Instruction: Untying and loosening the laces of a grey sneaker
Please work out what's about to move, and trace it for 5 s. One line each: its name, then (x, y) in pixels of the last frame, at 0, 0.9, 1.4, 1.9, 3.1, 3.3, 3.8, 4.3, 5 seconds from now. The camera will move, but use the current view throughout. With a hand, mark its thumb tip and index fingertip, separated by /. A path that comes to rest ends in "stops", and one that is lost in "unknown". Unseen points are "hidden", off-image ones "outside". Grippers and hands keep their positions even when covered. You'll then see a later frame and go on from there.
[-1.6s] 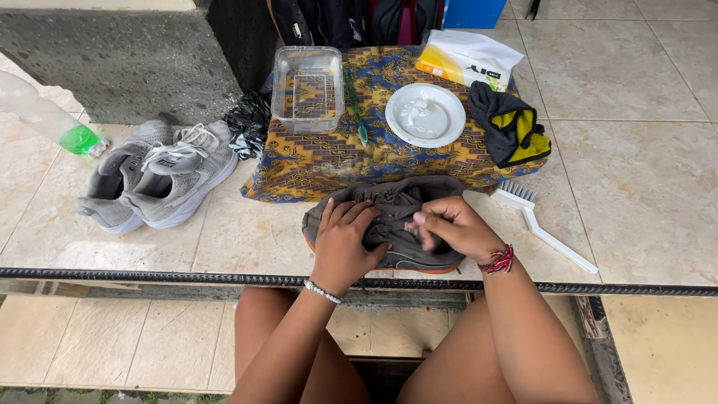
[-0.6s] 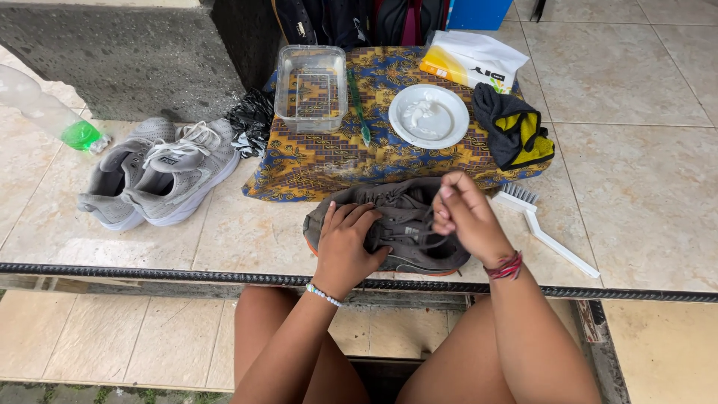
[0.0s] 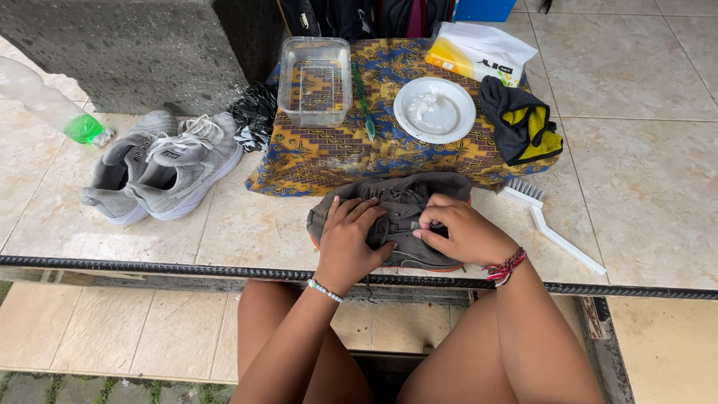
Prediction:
left hand: (390, 243)/(384, 210) (390, 244)/(383, 212) (387, 248)/(372, 227) (371, 253)/(369, 243) (378, 252)/(379, 241) (379, 250)/(379, 241) (383, 244)/(382, 245) (352, 235)/(347, 241) (381, 270)/(362, 280)
right hand: (423, 234)/(428, 232) (442, 216)/(442, 219) (429, 216)/(424, 198) (411, 220)/(404, 208) (419, 216)/(415, 205) (418, 213)/(415, 204) (420, 213)/(416, 204) (421, 212)/(419, 204) (423, 209)/(421, 200)

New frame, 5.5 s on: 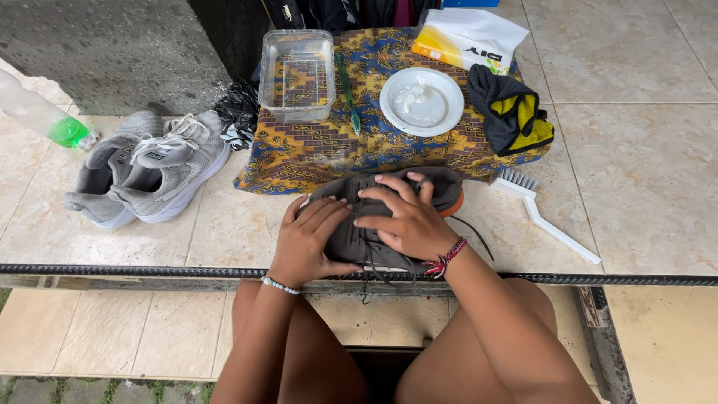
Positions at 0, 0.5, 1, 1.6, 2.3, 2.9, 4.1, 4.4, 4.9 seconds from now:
left hand: (366, 264)/(351, 209) (354, 259)/(357, 202) (366, 256)/(365, 202) (367, 259)/(370, 190) (367, 262)/(367, 191) (364, 263)/(365, 192) (369, 262)/(358, 189) stops
right hand: (378, 222)/(365, 223) (363, 226)/(369, 226) (372, 224)/(377, 225) (413, 172)/(409, 192) (418, 175)/(411, 154) (383, 215)/(385, 212) (395, 193)/(396, 190) (417, 168)/(413, 167) (383, 215)/(385, 214)

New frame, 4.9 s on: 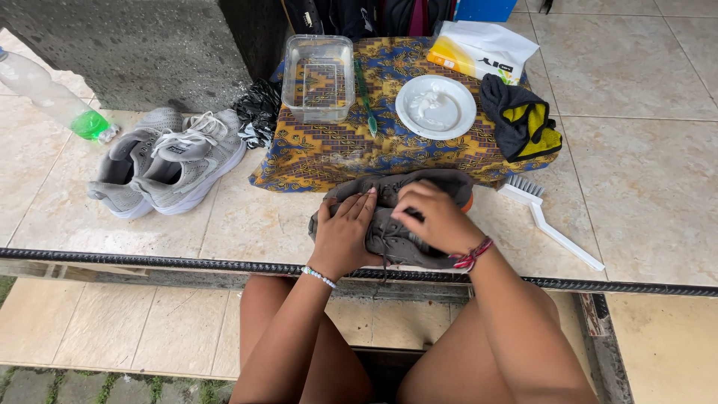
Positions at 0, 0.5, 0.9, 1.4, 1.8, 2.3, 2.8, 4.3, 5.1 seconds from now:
left hand: (379, 263)/(372, 192) (378, 264)/(375, 193) (372, 256)/(372, 239) (370, 250)/(375, 234) (367, 245)/(373, 234) (367, 220)/(373, 196) (338, 189)/(335, 180) (312, 180)/(310, 178) (300, 173)/(307, 172)
right hand: (397, 214)/(399, 213) (407, 190)/(407, 184) (404, 244)/(389, 210) (410, 223)/(402, 204) (411, 223)/(402, 206) (411, 224)/(402, 207) (410, 221)/(401, 204) stops

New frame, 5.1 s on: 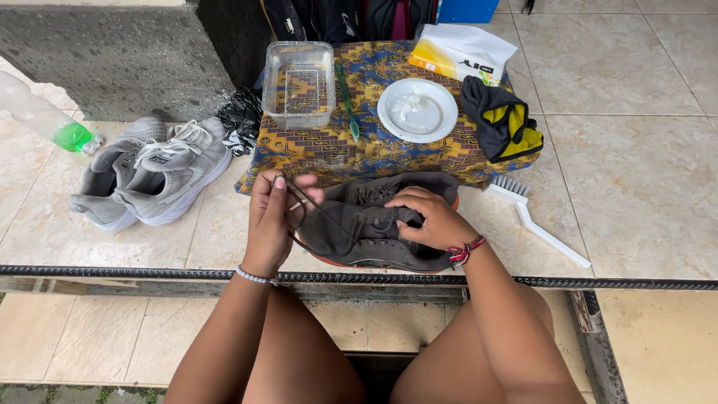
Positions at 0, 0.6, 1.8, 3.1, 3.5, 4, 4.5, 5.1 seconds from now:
left hand: (281, 181)/(288, 180) (341, 239)/(347, 229) (351, 237)/(349, 240) (358, 233)/(352, 231) (360, 271)/(357, 210) (360, 264)/(362, 210) (361, 267)/(362, 211) (362, 267)/(356, 215)
right hand: (399, 222)/(387, 206) (398, 223)/(388, 208) (402, 226)/(387, 212) (403, 221)/(392, 212) (409, 213)/(398, 207) (376, 236)/(366, 234) (370, 239)/(369, 238) (374, 245)/(377, 241)

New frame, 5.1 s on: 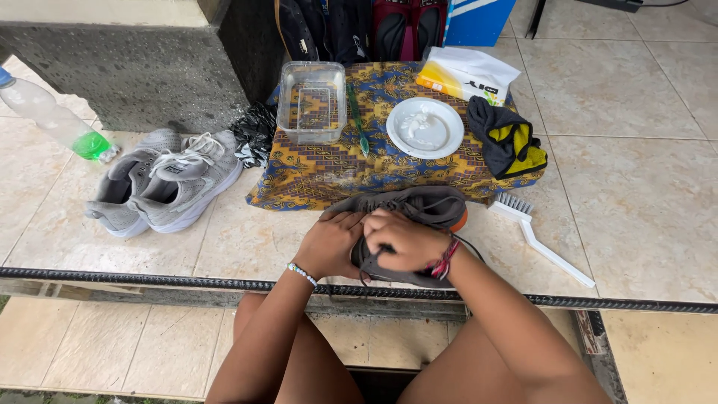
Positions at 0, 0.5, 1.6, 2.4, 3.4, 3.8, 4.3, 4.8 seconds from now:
left hand: (368, 280)/(363, 228) (367, 279)/(372, 215) stops
right hand: (380, 258)/(383, 255) (393, 286)/(362, 263) (373, 246)/(375, 244) (364, 235)/(368, 230) (377, 247)/(388, 243) (384, 222)/(367, 240) (373, 254)/(385, 253) (373, 260)/(392, 268)

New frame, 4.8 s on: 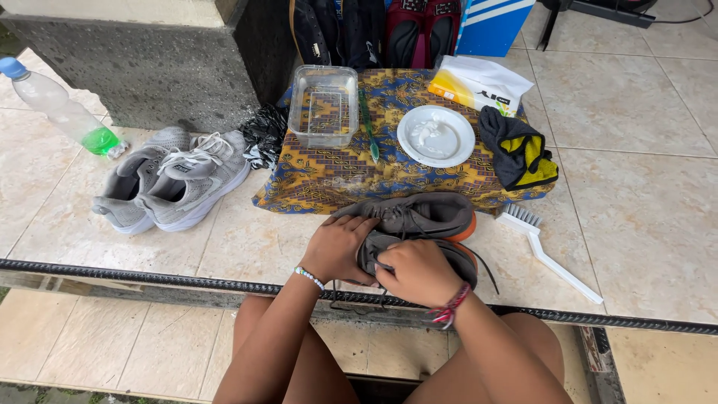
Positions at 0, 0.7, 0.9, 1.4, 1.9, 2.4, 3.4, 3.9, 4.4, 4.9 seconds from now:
left hand: (377, 284)/(374, 222) (375, 284)/(371, 223) (378, 285)/(374, 223) (377, 287)/(378, 214) (375, 265)/(372, 258) (378, 263)/(368, 257) (376, 252)/(376, 244) (372, 249)/(370, 252) (366, 242)/(360, 228) (359, 229)/(360, 229)
right hand: (380, 267)/(399, 276) (379, 242)/(400, 246) (390, 251)/(404, 255) (413, 222)/(417, 223) (414, 217)/(415, 205) (423, 274)/(399, 238) (423, 238)/(414, 226) stops

